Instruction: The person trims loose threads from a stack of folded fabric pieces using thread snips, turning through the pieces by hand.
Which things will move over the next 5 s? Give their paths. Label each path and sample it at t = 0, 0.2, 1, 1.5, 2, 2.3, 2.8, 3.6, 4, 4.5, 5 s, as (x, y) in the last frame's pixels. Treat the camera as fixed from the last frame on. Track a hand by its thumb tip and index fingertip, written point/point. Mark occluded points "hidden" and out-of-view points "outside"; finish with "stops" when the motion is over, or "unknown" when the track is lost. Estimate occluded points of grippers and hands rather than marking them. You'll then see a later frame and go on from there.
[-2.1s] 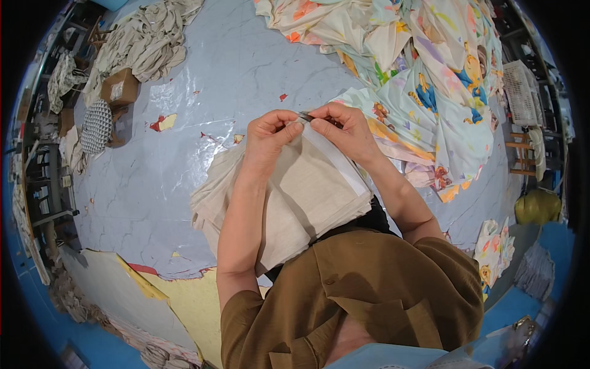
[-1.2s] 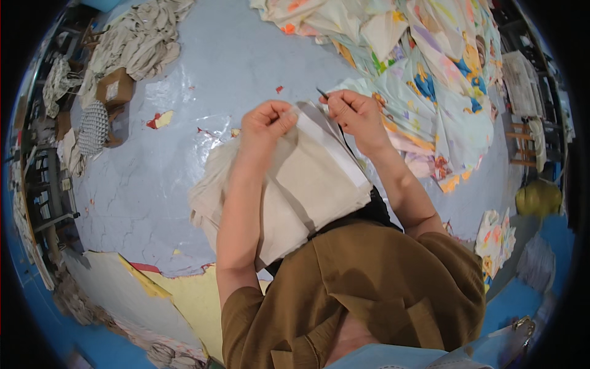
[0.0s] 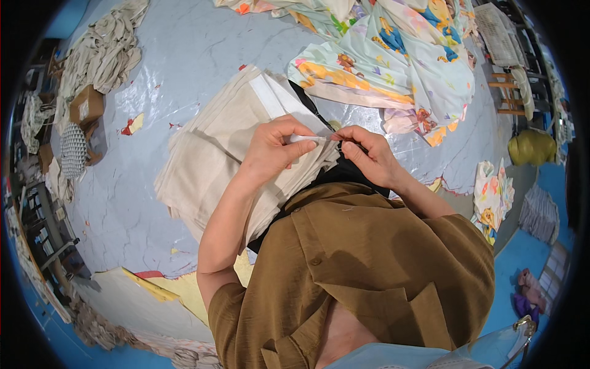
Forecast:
black thread snips: (345, 141) (344, 141) (337, 141) (340, 140) (347, 141) (333, 139) (326, 135) (341, 131) (345, 131) (354, 114) (342, 133)
beige fabric piece with white strip: (243, 148) (244, 146) (244, 142) (245, 142) (245, 140) (244, 139) (242, 138) (242, 140) (243, 139) (243, 139) (205, 144)
left hand: (314, 145)/(312, 141) (313, 145)/(313, 139) (316, 146)/(316, 140) (316, 145)/(316, 140) (315, 144)/(314, 140) (310, 136)/(307, 138) (305, 134)/(303, 135) (313, 141)/(311, 136) (310, 141)/(312, 139) (310, 143)/(311, 140) (275, 181)/(268, 174)
right hand: (343, 146)/(336, 138) (340, 148)/(334, 138) (334, 148)/(332, 139) (337, 148)/(334, 139) (341, 150)/(338, 141) (325, 148)/(326, 134) (318, 144)/(318, 130) (334, 138)/(330, 131) (338, 141)/(334, 132) (339, 120)/(340, 126) (330, 140)/(326, 136)

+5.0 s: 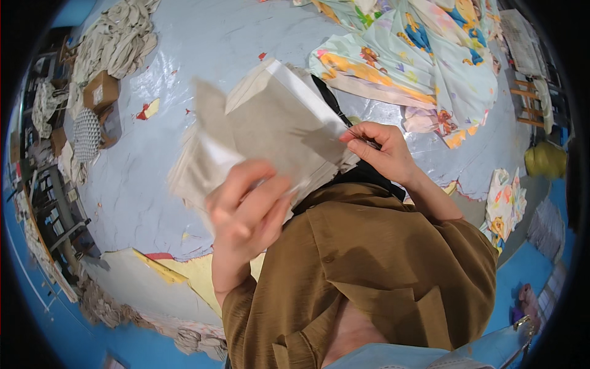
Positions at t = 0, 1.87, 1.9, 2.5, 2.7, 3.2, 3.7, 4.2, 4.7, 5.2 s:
black thread snips: (363, 138) (378, 108) (379, 107) (351, 84) (359, 85) (335, 76) (366, 56) (346, 61) (343, 75) (327, 68)
stack of folded beige fabric: (265, 144) (284, 156) (283, 154) (277, 152) stops
beige fabric piece with white strip: (277, 129) (277, 129) (277, 129) (298, 143) (300, 144) stops
left hand: (291, 189)/(284, 183) (203, 181)/(200, 171) (201, 179)/(196, 172) (314, 80)/(306, 66) (313, 76)/(312, 76) (309, 78)/(315, 78) (308, 74)/(313, 76) (307, 72)/(313, 74) (305, 68)/(310, 70) (305, 67)/(308, 75)
right hand: (351, 145)/(346, 139) (370, 106)/(360, 91) (370, 105)/(360, 91) (343, 92)/(348, 82) (346, 86)/(351, 76) (323, 76)/(323, 67) (354, 47)/(359, 39) (332, 61)/(336, 52) (336, 80)/(340, 65) (323, 76)/(326, 61)

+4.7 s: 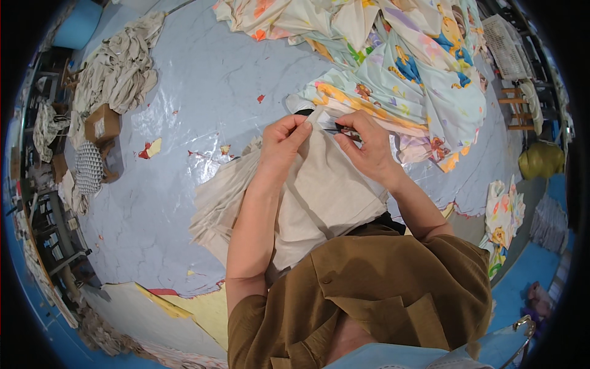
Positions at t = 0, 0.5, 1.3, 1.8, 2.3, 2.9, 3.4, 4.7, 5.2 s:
black thread snips: (345, 130) (330, 125) (340, 111) (339, 115) (335, 123) (340, 119) (386, 172) (390, 178) (395, 176)
left hand: (309, 124)/(313, 124) (309, 123)/(312, 130) (314, 127)/(315, 120) (313, 128)/(313, 123) (307, 122)/(309, 121) (309, 125)/(310, 121) (296, 112)/(294, 108) (373, 187)/(379, 174) (372, 179)/(368, 181)
right hand: (339, 136)/(342, 120) (326, 132)/(328, 118) (331, 117)/(331, 104) (324, 119)/(328, 120) (326, 128)/(323, 119) (329, 121)/(327, 111) (375, 184)/(378, 183) (382, 183)/(376, 182) (387, 184)/(379, 179)

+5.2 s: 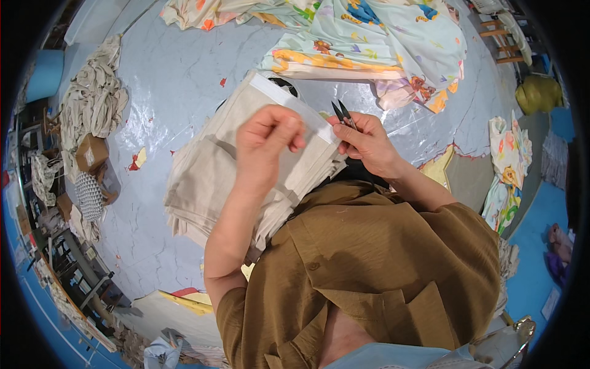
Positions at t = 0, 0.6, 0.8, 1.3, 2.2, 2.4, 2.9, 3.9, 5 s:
black thread snips: (345, 117) (351, 115) (341, 110) (326, 139) (331, 135) (321, 136) (316, 137) (323, 126) (328, 112)
beige fabric piece with white strip: (248, 154) (248, 160) (252, 163) (248, 166) (250, 163) stops
left hand: (298, 123)/(296, 127) (323, 139)/(319, 117) (310, 144)/(307, 137) (297, 136)/(299, 139) (295, 132)/(299, 134) (293, 131)/(299, 134) (293, 131)/(298, 136) (307, 137)/(306, 133) (306, 140)/(306, 137)
right hand: (336, 127)/(327, 125) (331, 131)/(330, 122) (319, 123)/(324, 114) (308, 144)/(313, 131) (320, 144)/(321, 127) (317, 142)/(317, 126) (314, 144)/(315, 131) (324, 134)/(321, 121) (326, 118)/(324, 108)

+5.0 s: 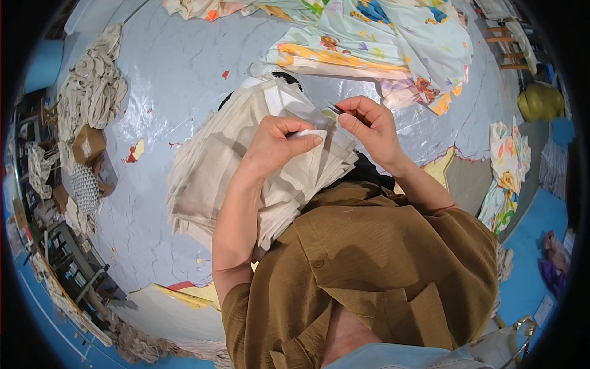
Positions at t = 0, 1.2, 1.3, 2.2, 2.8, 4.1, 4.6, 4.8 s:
black thread snips: (341, 113) (343, 136) (343, 137) (345, 141) (341, 117) (298, 180) (263, 138) (313, 113)
beige fabric piece with white strip: (258, 159) (256, 153) (257, 153) (258, 150) (243, 153) hidden hidden hidden
left hand: (317, 140)/(316, 137) (314, 138)/(319, 133) (315, 138)/(319, 134) (318, 140)/(320, 138) (292, 166)/(299, 165) (180, 179)/(168, 168) (216, 146)/(221, 136) (203, 139)/(210, 129)
right hand: (339, 119)/(337, 109) (339, 137)/(332, 134) (341, 138)/(334, 137) (343, 144)/(340, 141) (348, 118)/(340, 130) (302, 198)/(291, 195) (273, 144)/(264, 132) (295, 119)/(293, 108)

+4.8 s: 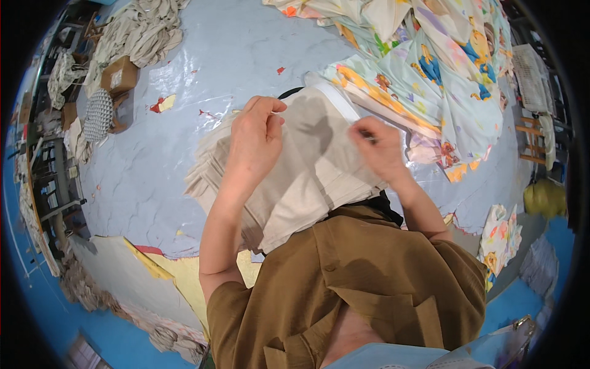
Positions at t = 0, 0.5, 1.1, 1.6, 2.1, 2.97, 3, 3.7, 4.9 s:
black thread snips: (367, 136) (407, 151) (385, 151) (391, 158) (385, 153) (393, 160) (392, 160) (389, 153) (387, 157)
beige fabric piece with white strip: (290, 164) (290, 164) (296, 149) (296, 148) (297, 146) stops
left hand: (272, 114)/(282, 108) (370, 163)/(363, 143) (366, 164)/(357, 144) (359, 144)/(372, 134) (360, 141)/(371, 134) (364, 143)/(369, 136) (365, 144)/(369, 137) (366, 144)/(370, 137) (365, 148)/(367, 145)
right hand: (351, 134)/(352, 125) (393, 150)/(397, 137) (377, 153)/(381, 154) (385, 162)/(387, 154) (383, 157)/(385, 147) (386, 161)/(387, 153) (386, 162)/(386, 154) (386, 156)/(389, 147) (383, 160)/(380, 156)

